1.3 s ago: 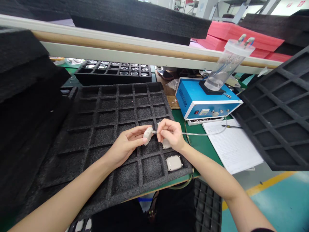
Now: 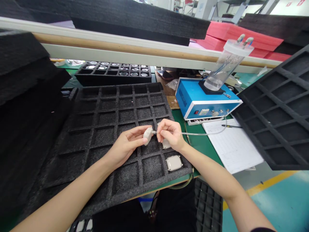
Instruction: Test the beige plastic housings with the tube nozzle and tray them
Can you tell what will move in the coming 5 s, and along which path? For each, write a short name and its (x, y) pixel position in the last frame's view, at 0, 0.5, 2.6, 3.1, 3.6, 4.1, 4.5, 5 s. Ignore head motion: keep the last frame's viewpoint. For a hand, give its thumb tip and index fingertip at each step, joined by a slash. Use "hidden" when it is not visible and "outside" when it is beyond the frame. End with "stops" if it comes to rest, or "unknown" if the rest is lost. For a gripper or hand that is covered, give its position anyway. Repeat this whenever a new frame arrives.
beige plastic housing: (148, 135) (150, 116) (160, 112) stops
beige plastic housing: hidden hidden (124, 139) (145, 126) (148, 129) (148, 130) (148, 131) (149, 128)
clear tube with nozzle: (154, 132) (173, 116) (165, 121) (163, 122) (155, 128) (154, 128) (154, 129) (156, 126)
left hand: (150, 140)/(151, 127) (151, 112)/(152, 114) (123, 160)/(126, 139) (146, 133)/(148, 124) (148, 134)/(152, 122) stops
right hand: (160, 133)/(159, 134) (178, 121)/(177, 122) (169, 124)/(168, 125) (169, 124)/(168, 126) (161, 129)/(160, 131) (159, 128)/(158, 131) stops

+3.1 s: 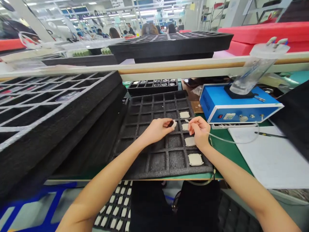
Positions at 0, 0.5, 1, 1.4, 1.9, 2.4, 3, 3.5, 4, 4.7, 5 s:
clear tube with nozzle: (187, 121) (180, 126) stops
right hand: (191, 123)/(191, 125) (185, 127)/(184, 129) stops

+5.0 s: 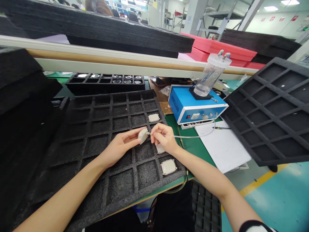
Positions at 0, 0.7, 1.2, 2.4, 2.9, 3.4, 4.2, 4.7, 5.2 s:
beige plastic housing: (143, 136) (140, 128) (150, 106) stops
purple plastic housing: hidden hidden hidden hidden (105, 171) (136, 137) (134, 144) (132, 140) (130, 144)
clear tube with nozzle: (149, 134) (157, 129) (153, 131) (152, 134) (149, 137) (151, 135) (147, 138) stops
left hand: (144, 139)/(146, 128) (139, 126)/(144, 123) (150, 102)/(149, 101) outside (114, 181)/(114, 149) (134, 139)/(141, 132) (136, 145)/(140, 140) (139, 142)/(137, 132) (134, 145)/(135, 139)
right hand: (153, 134)/(153, 136) (160, 130)/(159, 132) (157, 133)/(157, 135) (156, 135)/(156, 137) (155, 138)/(155, 138) (155, 135)/(154, 137) (152, 137)/(151, 140) stops

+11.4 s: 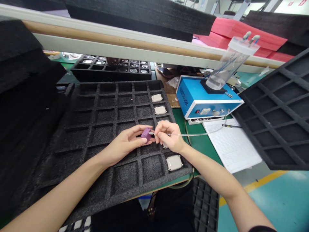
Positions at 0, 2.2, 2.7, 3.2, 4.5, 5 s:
purple plastic housing: (146, 135) outside hidden hidden hidden hidden
left hand: (150, 139)/(154, 129) outside unknown
right hand: (158, 135)/(157, 136) (155, 129)/(153, 132) (153, 130)/(152, 132) (155, 129)/(153, 132) (155, 133)/(154, 135) unknown

